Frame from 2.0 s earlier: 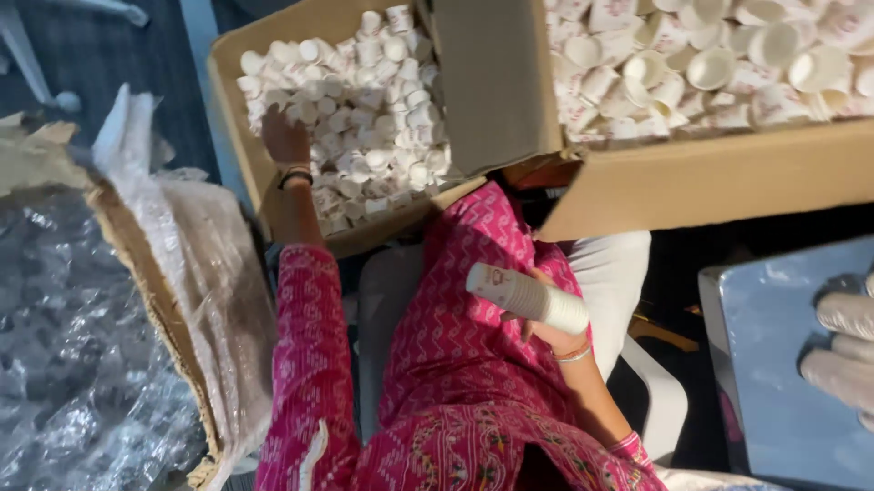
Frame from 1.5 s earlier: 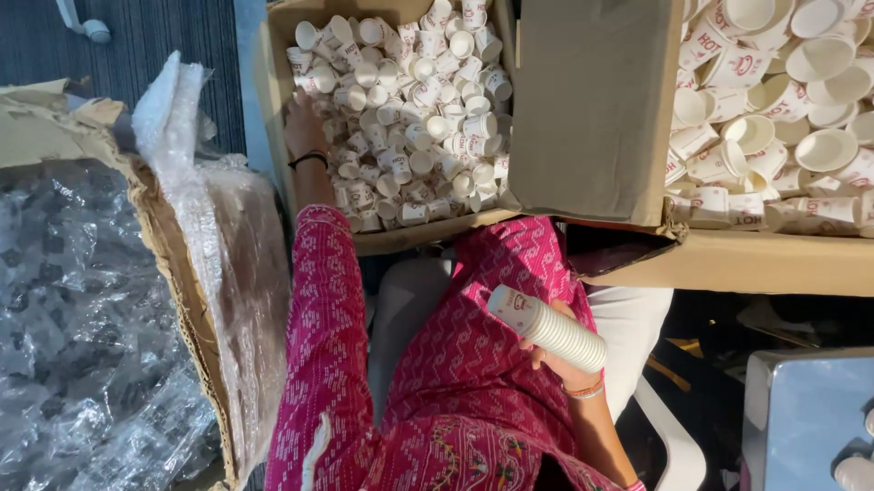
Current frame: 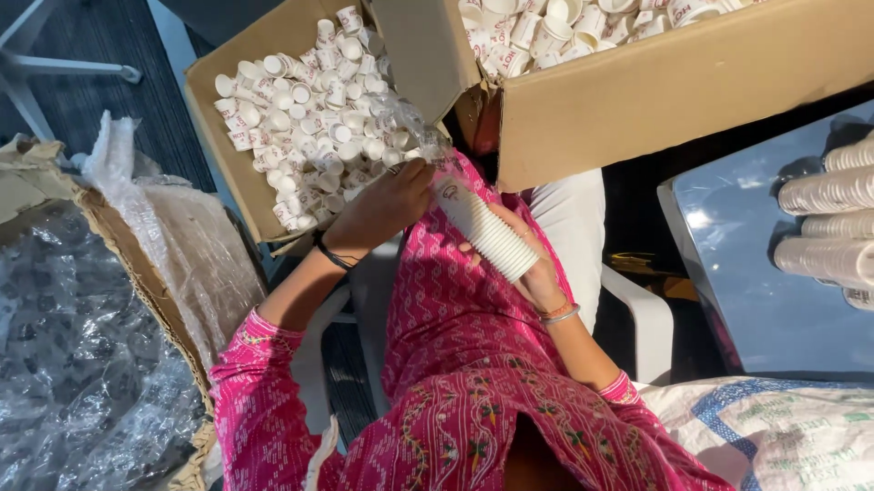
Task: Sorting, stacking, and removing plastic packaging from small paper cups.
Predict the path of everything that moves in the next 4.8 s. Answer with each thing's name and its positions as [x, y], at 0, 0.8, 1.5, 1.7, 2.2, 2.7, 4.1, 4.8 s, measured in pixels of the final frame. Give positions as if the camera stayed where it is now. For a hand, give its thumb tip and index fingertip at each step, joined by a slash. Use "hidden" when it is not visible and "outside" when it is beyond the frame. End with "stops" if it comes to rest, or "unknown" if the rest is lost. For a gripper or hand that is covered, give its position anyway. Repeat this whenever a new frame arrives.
tall stack of white paper cups: [486, 232] [492, 226] [459, 225] [449, 226] [423, 179] [433, 177] [498, 249] [532, 218]
clear plastic sleeve: [412, 134] [421, 133] [404, 177] [413, 204] [413, 179] [430, 165] [498, 242] [532, 218]
left hand: [422, 200]/[415, 192] [453, 222]/[432, 186] [441, 229]/[437, 226] [423, 226]/[419, 226] [403, 190]/[395, 168] [418, 162]/[409, 170] [502, 178]/[502, 172] [481, 169]/[479, 155]
right hand: [511, 238]/[490, 204] [522, 233]/[500, 205] [479, 241]/[469, 204] [463, 238]/[458, 205] [428, 172]/[430, 151] [465, 170]/[453, 148] [530, 144]/[524, 186] [523, 207]/[534, 172]

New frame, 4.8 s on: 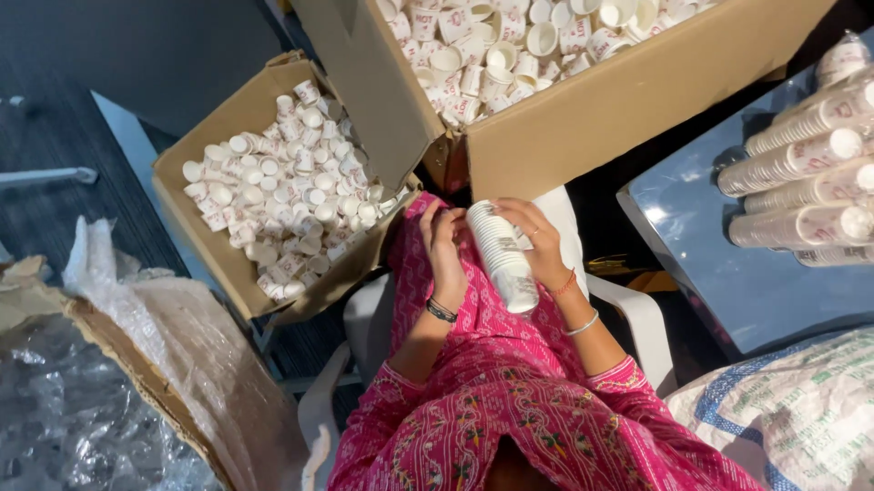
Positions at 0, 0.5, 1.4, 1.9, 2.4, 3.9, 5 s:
tall stack of white paper cups: [501, 256] [745, 220] [774, 208] [789, 220] [789, 220] hidden hidden
clear plastic sleeve: [501, 256] [745, 220] [774, 208] [789, 220] [789, 220] hidden hidden
left hand: [445, 214]/[441, 202] [502, 264]/[500, 259] [525, 250]/[517, 243] [490, 230]/[484, 219] [501, 246]/[494, 227] [417, 300]/[410, 288] [396, 298]/[387, 279]
right hand: [491, 246]/[495, 213] [687, 218]/[716, 225] [718, 213]/[728, 247] [756, 254]/[721, 273] [518, 254]/[512, 253] [458, 284]/[460, 254] [280, 220]/[272, 184]

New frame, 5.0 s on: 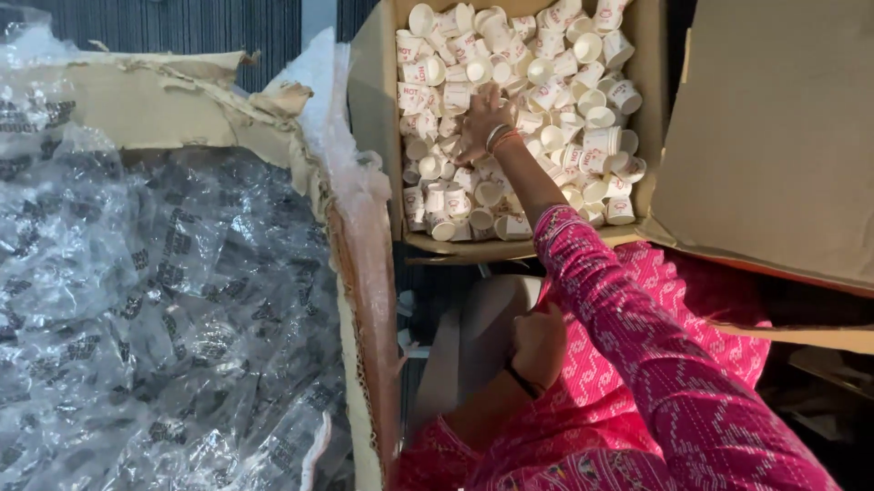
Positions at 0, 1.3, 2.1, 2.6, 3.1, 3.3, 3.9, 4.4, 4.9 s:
stack of red-printed paper cups: hidden [529, 214] [550, 260] [564, 277] [579, 292] [574, 301] [565, 298] [561, 294] [524, 269]
left hand: [555, 328]/[551, 301] [532, 322]/[516, 299] [563, 297]/[563, 252] [573, 305]/[568, 270] [601, 328]/[591, 287] [602, 337]/[600, 289] [607, 336]/[581, 295] [604, 329]/[593, 274] [557, 282]/[542, 259]
right hand: [458, 164]/[466, 118] [569, 174]/[569, 166] [563, 272]/[576, 243] [586, 304]/[599, 275] [611, 318]/[615, 289] [597, 322]/[606, 291] [641, 312]/[657, 286] [596, 314]/[595, 302] [555, 208]/[556, 203]

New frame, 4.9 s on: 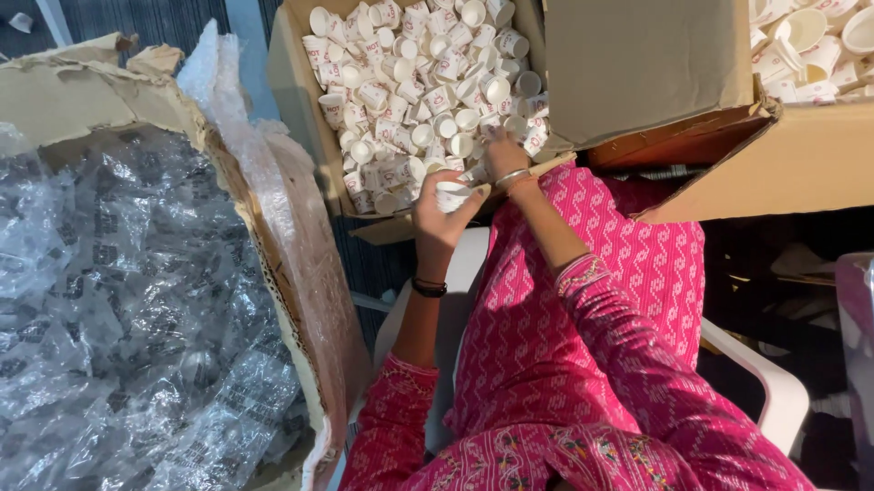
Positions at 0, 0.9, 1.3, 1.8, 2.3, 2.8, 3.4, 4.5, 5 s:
stack of red-printed paper cups: [452, 198] [457, 200] [458, 205] [463, 203] [479, 208] [481, 207] stops
short stack of red-printed paper cups: hidden hidden hidden [488, 171] [503, 192] [505, 194] [524, 173] hidden hidden
left hand: [473, 193]/[455, 175] [477, 197]/[446, 179] [468, 200]/[450, 182] [481, 205]/[456, 166] [509, 218]/[482, 189] [510, 213]/[487, 185] [512, 219]/[491, 186] [501, 204]/[475, 183] [510, 205]/[486, 184]
right hand: [492, 156]/[492, 152] [470, 107]/[483, 102] [492, 93]/[497, 94] [515, 174]/[508, 165] [513, 206]/[516, 192] [533, 202]/[515, 198] [541, 187]/[544, 179] [498, 98]/[496, 74] [506, 86]/[505, 81]

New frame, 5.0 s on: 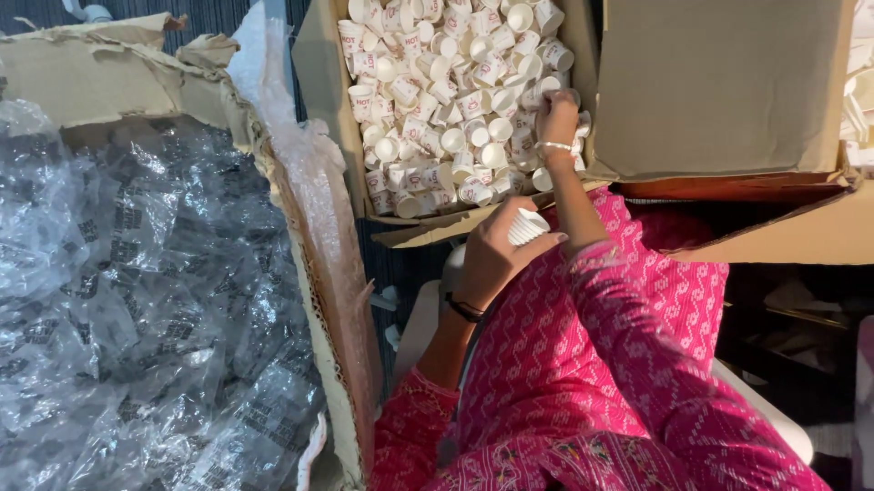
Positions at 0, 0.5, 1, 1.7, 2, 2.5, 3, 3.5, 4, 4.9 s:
stack of red-printed paper cups: [527, 228] [504, 231] [529, 238] [533, 243] [533, 242] [533, 243] [534, 249] [536, 252] [540, 259] [560, 302]
short stack of red-printed paper cups: hidden [539, 181] [552, 215] [559, 227] [560, 223] [564, 230] [567, 238] [575, 243] [569, 253] hidden
left hand: [559, 237]/[535, 211] [526, 235]/[497, 189] [550, 253]/[539, 200] [560, 260]/[540, 218] [555, 257]/[539, 216] [557, 258]/[542, 213] [560, 267]/[550, 229] [559, 273]/[549, 226] [556, 285]/[556, 232] [566, 330]/[592, 288]
right hand: [544, 97]/[544, 92] [565, 190]/[557, 180] [564, 233]/[563, 222] [577, 244]/[574, 234] [583, 238]/[579, 228] [590, 238]/[582, 221] [589, 260]/[584, 246] [601, 259]/[595, 249] [573, 277]/[591, 267] [486, 169]/[487, 148]

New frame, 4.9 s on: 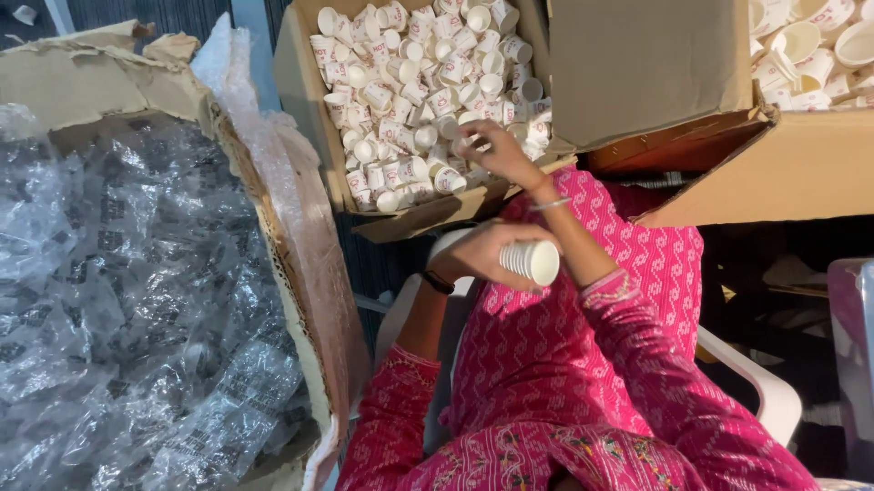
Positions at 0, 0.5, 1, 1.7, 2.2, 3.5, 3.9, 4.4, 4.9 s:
stack of red-printed paper cups: [529, 261] [526, 266] [507, 228] [515, 233] [519, 232] [434, 184] [478, 193] [498, 216] [496, 215]
short stack of red-printed paper cups: hidden hidden [571, 212] [557, 230] [565, 225] hidden hidden hidden hidden
short stack of red-printed paper cups: hidden hidden hidden hidden hidden hidden [546, 151] [535, 203] [541, 204]
left hand: [536, 287]/[559, 244] [524, 296]/[554, 265] [525, 249]/[524, 217] [531, 255]/[537, 210] [530, 256]/[541, 208] [442, 178]/[413, 139] [495, 206]/[485, 154] [512, 236]/[514, 181] [512, 238]/[510, 189]
right hand: [458, 150]/[458, 131] [450, 141]/[450, 135] [589, 191]/[591, 185] [573, 211]/[571, 205] [581, 206]/[583, 197] [469, 139]/[475, 137] [561, 148]/[565, 132] [551, 186]/[549, 177] [559, 183]/[562, 176]

